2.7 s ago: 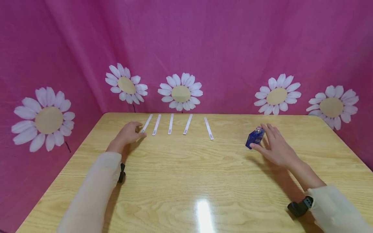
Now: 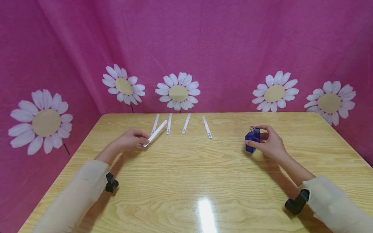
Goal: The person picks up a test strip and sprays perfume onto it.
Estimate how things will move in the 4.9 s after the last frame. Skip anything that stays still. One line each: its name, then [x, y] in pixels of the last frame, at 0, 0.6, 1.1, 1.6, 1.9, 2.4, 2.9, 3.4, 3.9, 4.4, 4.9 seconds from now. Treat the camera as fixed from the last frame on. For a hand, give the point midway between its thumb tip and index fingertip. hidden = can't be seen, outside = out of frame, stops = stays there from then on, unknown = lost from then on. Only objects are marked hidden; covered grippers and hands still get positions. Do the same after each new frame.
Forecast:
white paper test strip: [155, 134] [166, 139] [177, 144] [187, 149] [192, 152] [194, 153] [191, 153] [190, 155] [182, 156] [164, 156] [147, 157]
blue glass perfume bottle: [252, 140] [247, 142] [242, 145] [235, 149] [232, 151] [231, 157] [235, 156] [237, 160] [242, 158] [248, 157] [250, 157]
left hand: [153, 139] [162, 145] [172, 150] [181, 155] [185, 158] [187, 159] [185, 159] [183, 161] [176, 162] [161, 163] [146, 162]
right hand: [251, 133] [245, 135] [239, 137] [233, 141] [229, 140] [222, 149] [226, 147] [227, 151] [233, 149] [239, 148] [242, 147]

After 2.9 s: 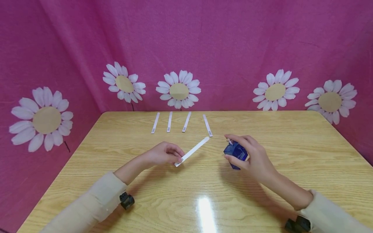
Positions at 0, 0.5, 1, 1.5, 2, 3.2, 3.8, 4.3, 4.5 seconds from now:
white paper test strip: [192, 151] [191, 153] [182, 154] [165, 154] [147, 155] [146, 158] stops
blue glass perfume bottle: [235, 154] [237, 158] [243, 157] [249, 156] [251, 155] [250, 155] stops
left hand: [185, 157] [184, 159] [177, 161] [162, 161] [147, 160] [152, 141] [157, 129] stops
right hand: [227, 145] [228, 150] [234, 148] [240, 146] stops

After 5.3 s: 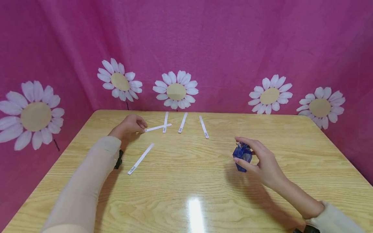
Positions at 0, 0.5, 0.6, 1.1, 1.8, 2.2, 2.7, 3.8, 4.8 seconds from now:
white paper test strip: [158, 127] [157, 127] [158, 128] [159, 130] [159, 130] [164, 132] [174, 136] [189, 146] [176, 152]
blue glass perfume bottle: [242, 156] [243, 157] [243, 157] [244, 158] [241, 158] [240, 156] [235, 154] [234, 155] [238, 156]
left hand: [150, 129] [150, 130] [151, 131] [151, 132] [154, 135] [158, 136] [166, 141] [178, 152] [168, 159]
right hand: [236, 148] [236, 149] [236, 149] [237, 150] [234, 149] [232, 148] [228, 146] [225, 148] [228, 151]

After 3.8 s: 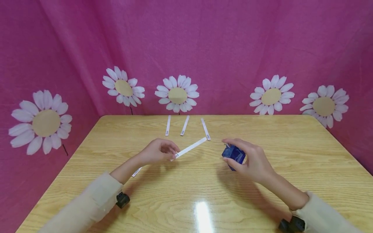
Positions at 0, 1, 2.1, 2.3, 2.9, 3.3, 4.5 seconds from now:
white paper test strip: [190, 148] [181, 153] [164, 162] [160, 165] stops
blue glass perfume bottle: [234, 156] [237, 156] [241, 157] stops
left hand: [180, 154] [170, 161] [157, 168] [158, 163] [163, 140] [170, 130] [161, 131]
right hand: [225, 149] [228, 152] [231, 151] stops

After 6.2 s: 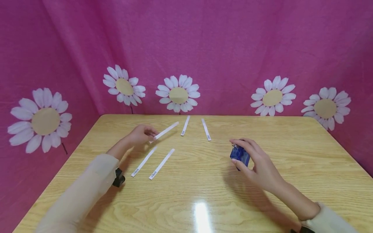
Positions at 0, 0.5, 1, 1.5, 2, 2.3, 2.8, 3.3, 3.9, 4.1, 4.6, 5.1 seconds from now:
white paper test strip: [165, 131] [171, 139] [181, 149] [186, 153] [188, 154] [187, 156] [181, 166] stops
blue glass perfume bottle: [240, 155] [235, 152] [231, 151] [230, 153] [230, 156] [231, 157] [233, 155] [234, 156] stops
left hand: [160, 136] [169, 144] [177, 155] [181, 158] [183, 160] [182, 162] [177, 167] [178, 161] [181, 139] [182, 133] [188, 131] [178, 131]
right hand: [232, 149] [228, 145] [223, 146] [221, 147] [222, 151] [222, 151] [224, 150] [225, 150] [227, 149] stops

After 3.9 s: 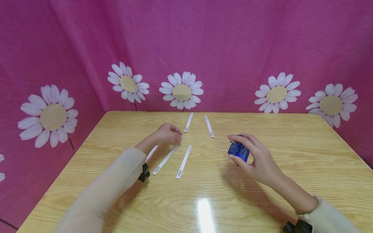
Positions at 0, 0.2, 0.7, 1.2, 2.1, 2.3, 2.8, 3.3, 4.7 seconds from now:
white paper test strip: [189, 122] [189, 122] [189, 121] [188, 124] [183, 127] [186, 129] [187, 134] [190, 137] [198, 145]
left hand: [184, 136] [185, 130] [191, 128] [181, 128] [179, 130] [180, 132] [181, 138] [182, 141] [188, 151]

